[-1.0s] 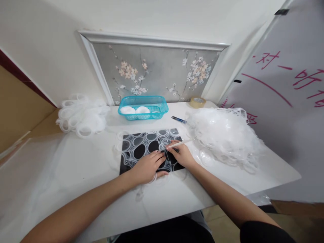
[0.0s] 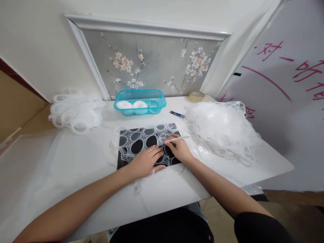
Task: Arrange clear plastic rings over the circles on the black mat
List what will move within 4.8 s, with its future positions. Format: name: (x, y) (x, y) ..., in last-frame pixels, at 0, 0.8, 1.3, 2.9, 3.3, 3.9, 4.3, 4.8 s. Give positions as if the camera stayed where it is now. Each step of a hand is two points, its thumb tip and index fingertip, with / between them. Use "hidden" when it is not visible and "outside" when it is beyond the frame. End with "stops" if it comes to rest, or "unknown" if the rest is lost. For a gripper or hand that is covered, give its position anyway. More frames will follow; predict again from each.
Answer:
white stick-shaped craft knife: (176, 139) (185, 120) (188, 119) (182, 121) (193, 119) (231, 112) (240, 115) (177, 129)
left hand: (165, 168)/(164, 153) (141, 164)/(159, 155) (166, 132)/(165, 130) unknown
right hand: (166, 142)/(162, 145) (173, 126)/(172, 128) (173, 125)/(173, 127) (171, 129)/(171, 132) (180, 119)/(177, 123) (212, 110)/(211, 110) (216, 109)/(215, 110) (165, 136)/(165, 138)

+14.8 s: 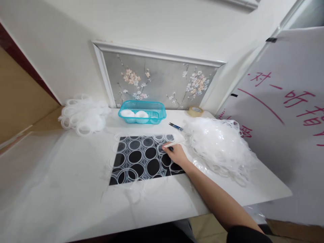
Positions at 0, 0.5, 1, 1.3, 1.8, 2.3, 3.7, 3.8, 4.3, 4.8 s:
white stick-shaped craft knife: (173, 144) (173, 142) (175, 139) (178, 138) (182, 140) (186, 137) (219, 132) (207, 139) (192, 144) (192, 145)
right hand: (164, 147)/(162, 148) (164, 146)/(162, 147) (163, 145)/(162, 148) (165, 143)/(164, 145) (169, 145)/(168, 147) (172, 146)/(171, 148) (193, 128)/(191, 127) (189, 135)/(187, 135) (178, 145)/(176, 146) (177, 146)/(176, 147)

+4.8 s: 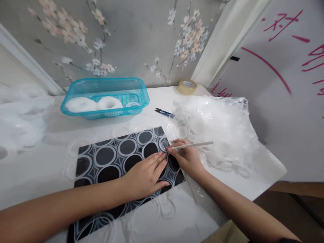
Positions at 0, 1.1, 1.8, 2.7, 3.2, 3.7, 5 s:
white stick-shaped craft knife: (190, 145) (189, 144) (183, 156) (190, 159) (186, 127) hidden (98, 208)
clear plastic sheet of rings: (126, 173) (127, 171) (127, 169) (128, 171) (129, 174) (139, 168) (139, 163)
left hand: (170, 185)/(166, 161) (169, 183)/(167, 162) (168, 184)/(168, 161) outside/(146, 227) (86, 145)/(79, 147) (64, 132)/(64, 138) (91, 216)/(93, 197)
right hand: (170, 149)/(167, 149) (170, 149)/(167, 150) (182, 141)/(174, 141) (170, 170)/(169, 170) (167, 138)/(166, 139) unknown

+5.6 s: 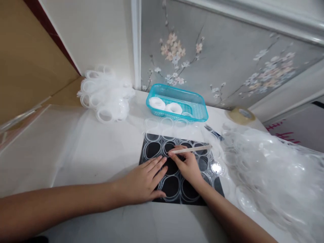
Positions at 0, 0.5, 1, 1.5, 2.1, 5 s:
white stick-shaped craft knife: (190, 150) (189, 151) (207, 136) (236, 147) (205, 147) (220, 150)
left hand: (166, 197)/(166, 169) (166, 192)/(166, 165) (165, 199)/(166, 165) (101, 137)/(103, 125) (187, 181)/(181, 158) unknown
right hand: (170, 154)/(168, 155) (171, 153)/(168, 154) (194, 134)/(188, 131) (208, 145)/(204, 146) (187, 149)/(184, 150) (205, 148)/(202, 148)

